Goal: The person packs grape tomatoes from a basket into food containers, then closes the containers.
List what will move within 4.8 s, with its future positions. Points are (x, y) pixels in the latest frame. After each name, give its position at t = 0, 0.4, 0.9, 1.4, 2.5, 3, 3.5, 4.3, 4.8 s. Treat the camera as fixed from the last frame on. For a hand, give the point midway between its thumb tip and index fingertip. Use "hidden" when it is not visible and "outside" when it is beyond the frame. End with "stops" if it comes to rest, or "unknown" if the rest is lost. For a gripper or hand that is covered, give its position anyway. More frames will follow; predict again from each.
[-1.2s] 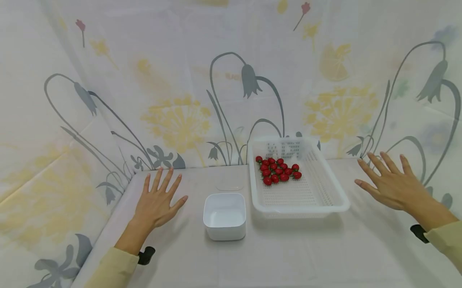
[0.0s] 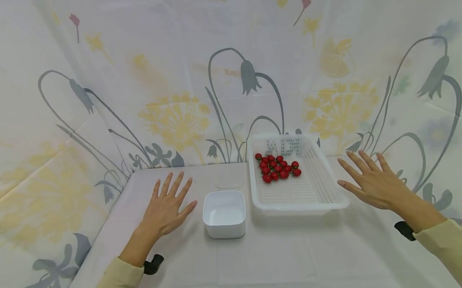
right hand: (340, 171) (333, 172) (321, 173) (312, 172) (297, 164) (292, 163) (288, 166) (284, 173) (284, 178)

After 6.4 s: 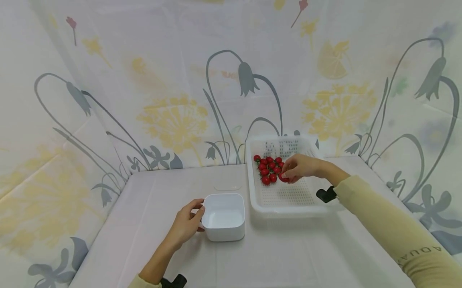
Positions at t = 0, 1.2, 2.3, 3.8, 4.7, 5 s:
red grape tomato: (284, 178) (277, 182) (246, 191) (215, 205) (217, 212) (216, 215)
right hand: (284, 176) (276, 178) (247, 189) (216, 208) (219, 212) (220, 213)

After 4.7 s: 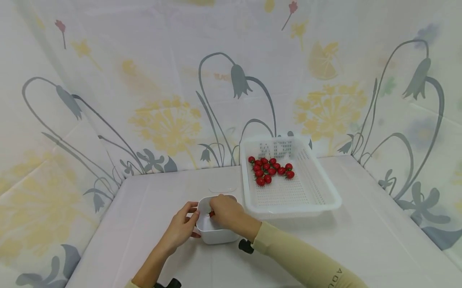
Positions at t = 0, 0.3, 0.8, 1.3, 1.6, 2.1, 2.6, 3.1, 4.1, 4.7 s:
right hand: (214, 214) (215, 215) (216, 215) (213, 209) (226, 203) (255, 182) (275, 170) (286, 166) (292, 175) (290, 181)

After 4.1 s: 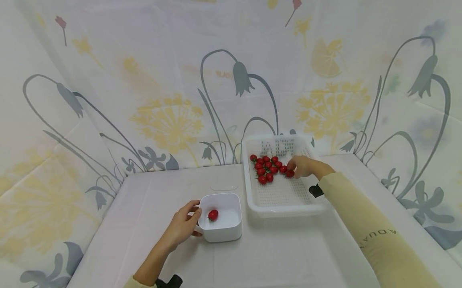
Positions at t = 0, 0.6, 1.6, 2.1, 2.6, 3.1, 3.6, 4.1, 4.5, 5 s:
red grape tomato: (289, 173) (290, 179) (278, 180) (277, 179) (272, 177) (265, 181) (253, 192) (242, 199) (236, 201) (228, 206)
right hand: (294, 173) (292, 180) (280, 181) (278, 179) (274, 177) (266, 180) (257, 193) (245, 201) (239, 203) (231, 209)

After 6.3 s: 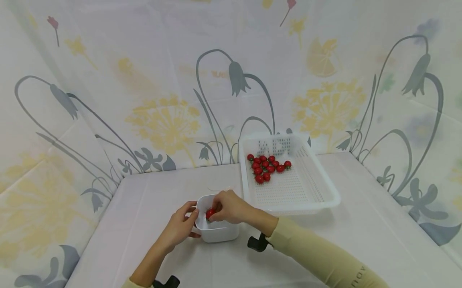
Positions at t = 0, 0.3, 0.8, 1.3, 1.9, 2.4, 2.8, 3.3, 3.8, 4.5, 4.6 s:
red grape tomato: (212, 214) (208, 218) (207, 222) stops
right hand: (213, 216) (212, 219) (210, 222) (210, 223) (213, 208) (235, 190) (254, 179) (268, 170) (274, 168) (271, 174) (271, 174)

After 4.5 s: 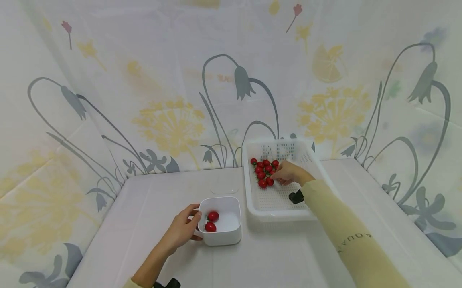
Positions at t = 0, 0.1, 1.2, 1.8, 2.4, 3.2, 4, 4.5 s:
red grape tomato: (270, 182) (270, 182) (268, 185) (271, 185) (269, 183) (260, 186) (244, 195) (232, 204)
right hand: (274, 178) (274, 179) (268, 184) (271, 184) (268, 182) (261, 185) (245, 194) (233, 204)

